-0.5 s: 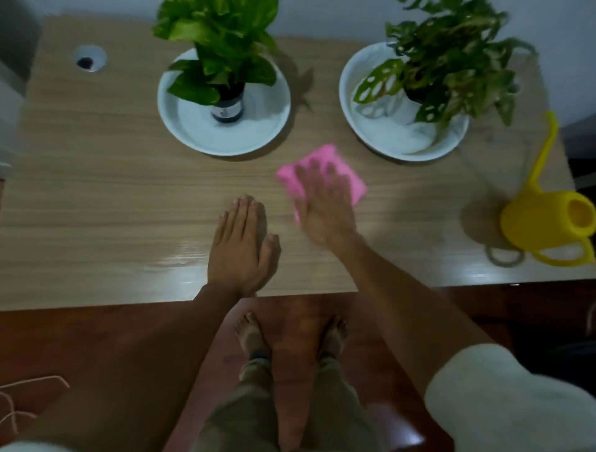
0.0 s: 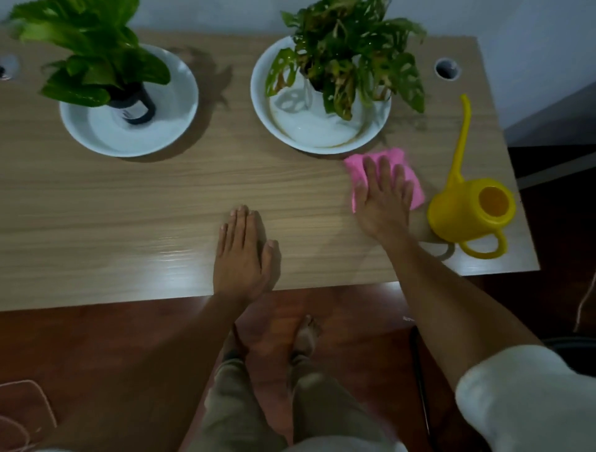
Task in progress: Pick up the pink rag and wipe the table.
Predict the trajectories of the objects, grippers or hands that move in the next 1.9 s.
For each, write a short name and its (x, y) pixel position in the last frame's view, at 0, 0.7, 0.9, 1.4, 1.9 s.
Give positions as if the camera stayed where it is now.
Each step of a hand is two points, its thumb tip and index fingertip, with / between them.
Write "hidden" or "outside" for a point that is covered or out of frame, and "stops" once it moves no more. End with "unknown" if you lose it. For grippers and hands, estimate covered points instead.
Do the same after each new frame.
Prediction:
pink rag: (384, 181) (295, 249) (287, 251) (323, 229) (373, 234)
left hand: (267, 241)/(247, 213) (245, 220)/(244, 209) (238, 202)/(251, 209) (303, 209)/(304, 201) (351, 220)/(348, 220)
right hand: (365, 181)/(374, 159) (273, 267)/(258, 241) (281, 233)/(271, 247) (376, 171)/(326, 200) (394, 214)/(394, 225)

